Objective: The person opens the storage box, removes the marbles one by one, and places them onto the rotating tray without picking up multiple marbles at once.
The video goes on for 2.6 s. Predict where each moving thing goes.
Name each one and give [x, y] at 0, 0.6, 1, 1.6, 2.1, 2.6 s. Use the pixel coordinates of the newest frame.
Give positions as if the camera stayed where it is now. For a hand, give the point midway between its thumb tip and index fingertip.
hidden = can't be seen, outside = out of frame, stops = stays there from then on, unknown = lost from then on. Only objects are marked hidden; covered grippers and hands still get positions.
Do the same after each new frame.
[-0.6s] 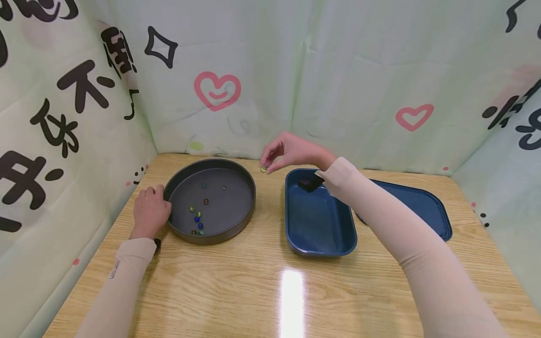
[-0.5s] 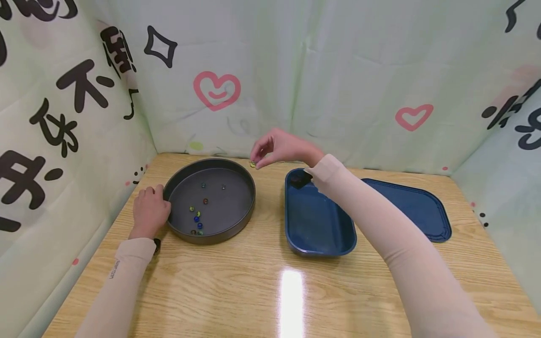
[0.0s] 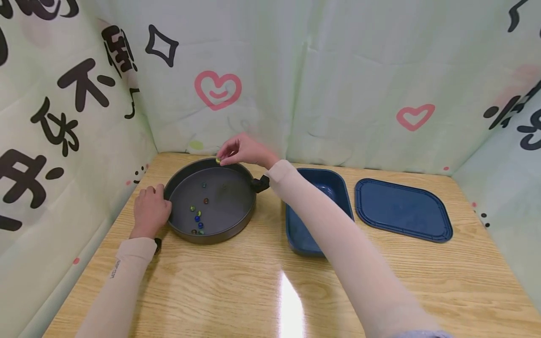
yellow-green glass marble: [218, 161] [203, 178] [204, 184] [211, 189] stops
right hand: [228, 163] [212, 179] [214, 184] [220, 189] [221, 191] [219, 181]

